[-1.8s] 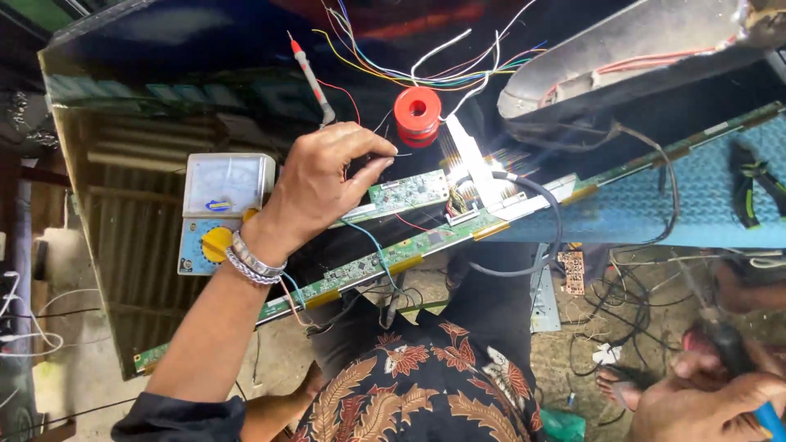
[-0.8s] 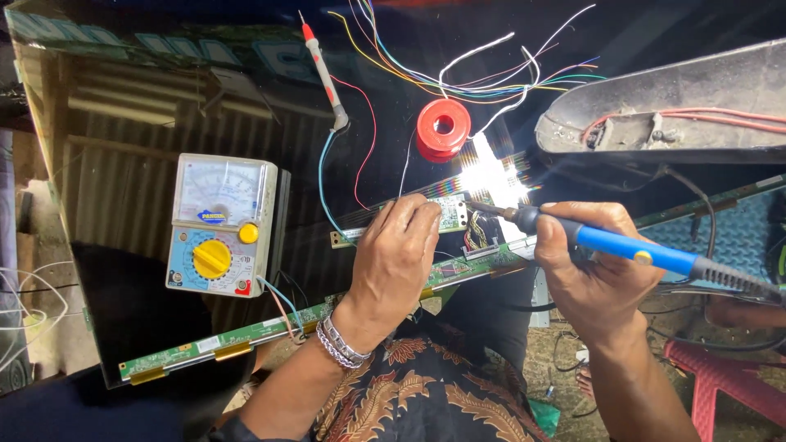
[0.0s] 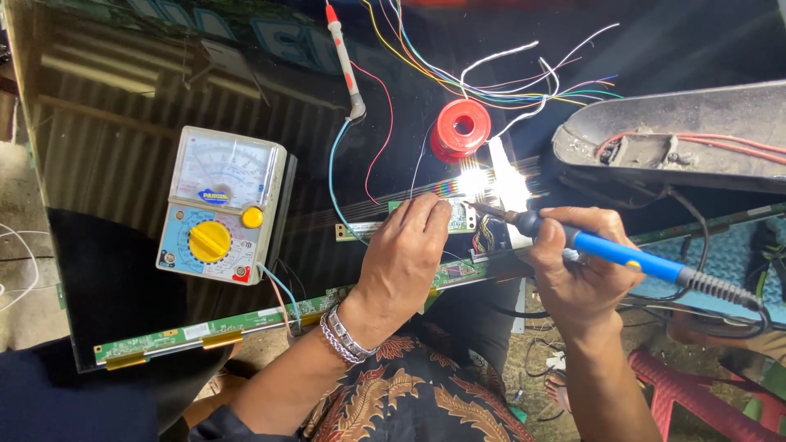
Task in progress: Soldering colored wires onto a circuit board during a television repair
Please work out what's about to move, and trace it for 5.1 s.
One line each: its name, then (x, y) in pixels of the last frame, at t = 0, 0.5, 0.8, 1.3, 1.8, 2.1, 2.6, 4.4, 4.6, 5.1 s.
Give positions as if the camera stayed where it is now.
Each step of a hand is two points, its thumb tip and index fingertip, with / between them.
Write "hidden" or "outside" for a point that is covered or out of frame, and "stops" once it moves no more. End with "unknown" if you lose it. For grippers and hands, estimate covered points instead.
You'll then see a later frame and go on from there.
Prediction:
blue soldering iron: (596, 247) (588, 247) (584, 244) (579, 258) (579, 272) (602, 268) (586, 252) hidden (734, 426) hidden
thin white wire: (462, 83) (462, 82) (461, 82) (462, 82) (462, 83) (463, 83) (462, 84) (463, 92) (467, 99) (480, 106)
left hand: (437, 227)/(448, 206) (438, 230)/(448, 208) (437, 232)/(448, 208) (437, 233)/(447, 209) (438, 231)/(448, 207) (443, 219)/(450, 212) (443, 229)/(449, 207) (442, 225)/(449, 212) (445, 226)/(451, 217) (404, 198)/(410, 193)
right hand: (552, 221)/(550, 219) (539, 216)/(544, 216) (538, 218)/(540, 214) (529, 224)/(534, 220) (531, 236)/(535, 231) (565, 241)/(571, 230) (540, 217)/(544, 223) (639, 390)/(629, 381) (556, 397)/(546, 378) unknown

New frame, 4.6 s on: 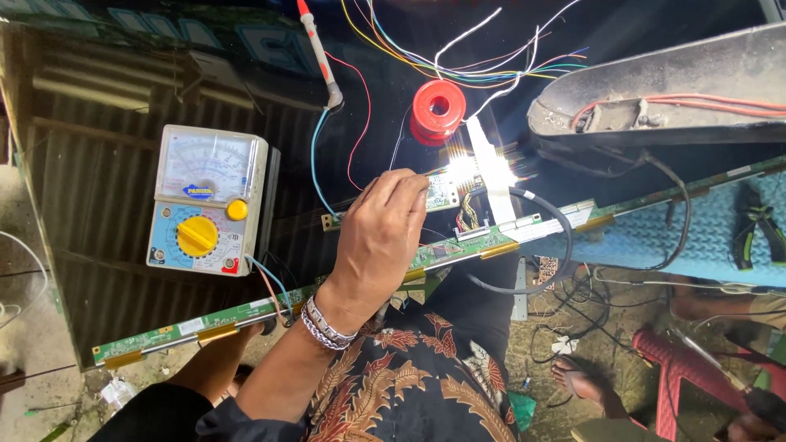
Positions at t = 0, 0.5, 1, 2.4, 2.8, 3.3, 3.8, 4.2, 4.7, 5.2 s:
blue soldering iron: (737, 395) hidden hidden (569, 200) (569, 200) (562, 200) (575, 205) (567, 202) (564, 204) (560, 207)
left hand: (424, 196)/(429, 186) (380, 167)/(385, 161) (392, 160)/(399, 155) (417, 193)/(428, 183) (415, 192)/(428, 186) (414, 197)/(428, 184) (417, 197)/(429, 182) (415, 191)/(429, 186) stops

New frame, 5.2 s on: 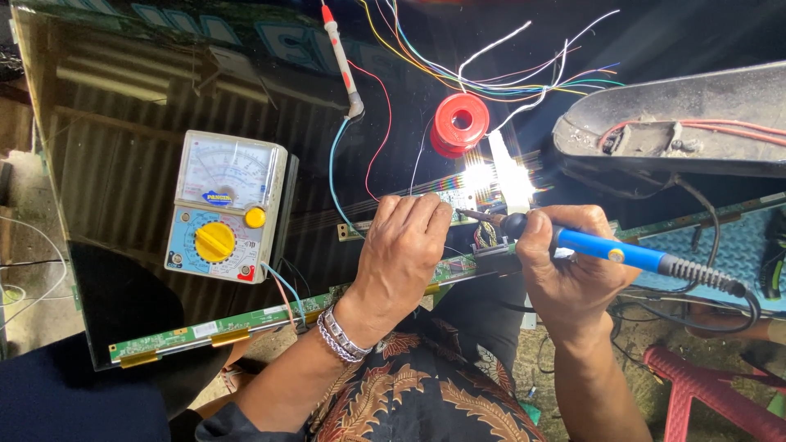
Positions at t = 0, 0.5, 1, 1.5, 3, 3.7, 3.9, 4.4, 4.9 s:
blue soldering iron: (583, 243) (593, 246) (728, 386) (706, 374) (706, 363) (665, 310) (639, 279) (627, 245) (621, 232)
thin red wire: (391, 120) (391, 120) (391, 120) (394, 123) (432, 260) (387, 245) (374, 241) (344, 231) (353, 229)
left hand: (432, 215)/(445, 215) (433, 218)/(447, 212) (382, 195)/(391, 176) (383, 200)/(374, 197) (451, 203)/(454, 206) (446, 211)/(458, 190) (443, 209)/(456, 186) (451, 213)/(461, 188) (454, 209)/(462, 191)
right hand: (539, 214)/(538, 226) (552, 215)/(548, 227) (575, 371)/(576, 357) (622, 380)/(621, 377) (736, 354)/(696, 343) (650, 283)/(635, 281) (610, 250)/(601, 250) (592, 218)/(582, 220) (580, 201)/(574, 208)

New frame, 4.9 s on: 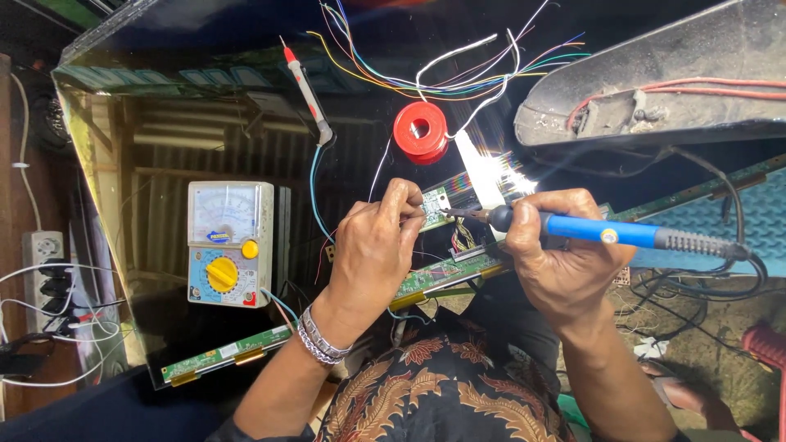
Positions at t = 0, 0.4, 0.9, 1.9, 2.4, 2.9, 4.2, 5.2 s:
blue soldering iron: (575, 228) (562, 223) (567, 266) (441, 346) (468, 371) (500, 345) (513, 325) (589, 287)
thin red wire: (322, 255) (321, 256) (324, 229) (303, 285) (380, 296) (390, 300) (359, 222) (392, 176)
left hand: (420, 221)/(416, 205) (421, 221)/(417, 206) (275, 182)/(244, 180) (215, 293)/(180, 251) (407, 318)/(367, 245) (376, 292)/(326, 227) (420, 271)/(416, 265) (416, 213)/(416, 211)
right hand: (525, 202)/(525, 208) (512, 198)/(515, 209) (524, 255)/(531, 209) (373, 327)/(410, 327) (413, 336)/(435, 347) (430, 325)/(470, 323) (469, 308)/(488, 306) (535, 264)/(544, 239)

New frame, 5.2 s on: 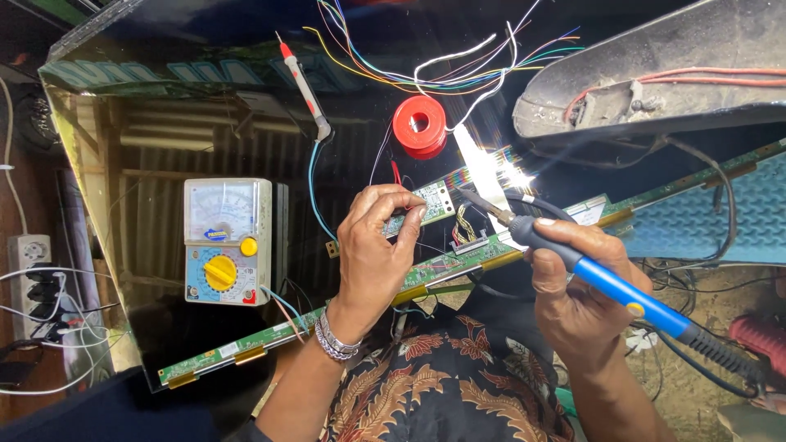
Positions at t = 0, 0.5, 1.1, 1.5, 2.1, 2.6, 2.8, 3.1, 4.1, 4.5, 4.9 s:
blue soldering iron: (596, 275) (569, 246) (554, 234) (552, 232) (551, 232) (541, 235) (567, 246) (585, 252) outside hidden outside
left hand: (420, 207)/(420, 205) (420, 207)/(417, 203) (416, 209)/(418, 207) (415, 208)/(417, 207) (415, 209)/(417, 208) (415, 209)/(417, 208) (416, 209)/(416, 206) (417, 209)/(415, 205) (304, 254)/(308, 246) (308, 260)/(309, 241) (297, 264)/(295, 247)
right hand: (542, 254)/(550, 229) (520, 224)/(518, 215) (497, 205)/(503, 204) (496, 205)/(501, 205) (494, 206)/(499, 205) (488, 210)/(493, 209) (516, 221)/(519, 214) (536, 228)/(539, 222) outside unknown

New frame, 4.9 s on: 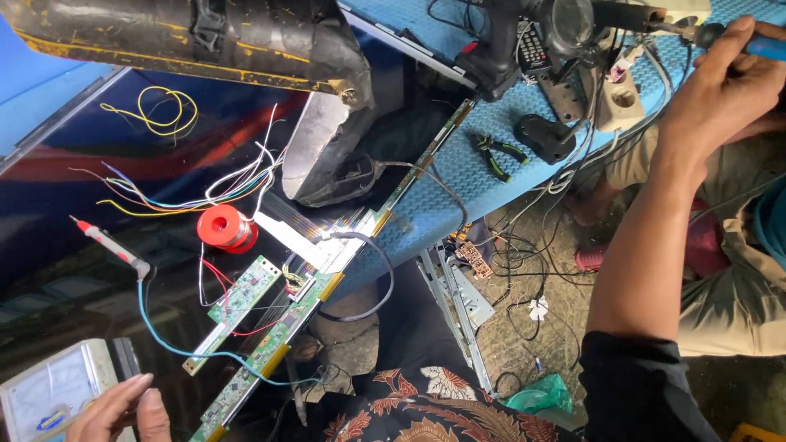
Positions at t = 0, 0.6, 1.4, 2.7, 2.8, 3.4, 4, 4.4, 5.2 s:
blue soldering iron: (752, 44) (733, 55) (688, 71) hidden hidden hidden hidden hidden hidden
short silver solder strand: hidden hidden hidden (242, 387) (243, 372) (291, 315) (273, 314) (275, 320) (246, 383)
left hand: (153, 386)/(148, 374) (162, 394)/(158, 382) (163, 400)/(156, 392) (228, 414)/(216, 399) (195, 412)/(190, 400) (149, 308)/(145, 310) (206, 288)/(198, 259) (218, 312)/(209, 307) outside/(106, 434)
right hand: (726, 44)/(715, 75) (692, 47)/(696, 45) (645, 65)/(669, 51) (275, 377)/(266, 371) (277, 360)/(272, 353) (309, 306)/(308, 299) (291, 304)/(291, 300) (304, 302)/(302, 302) (270, 375)/(263, 368)

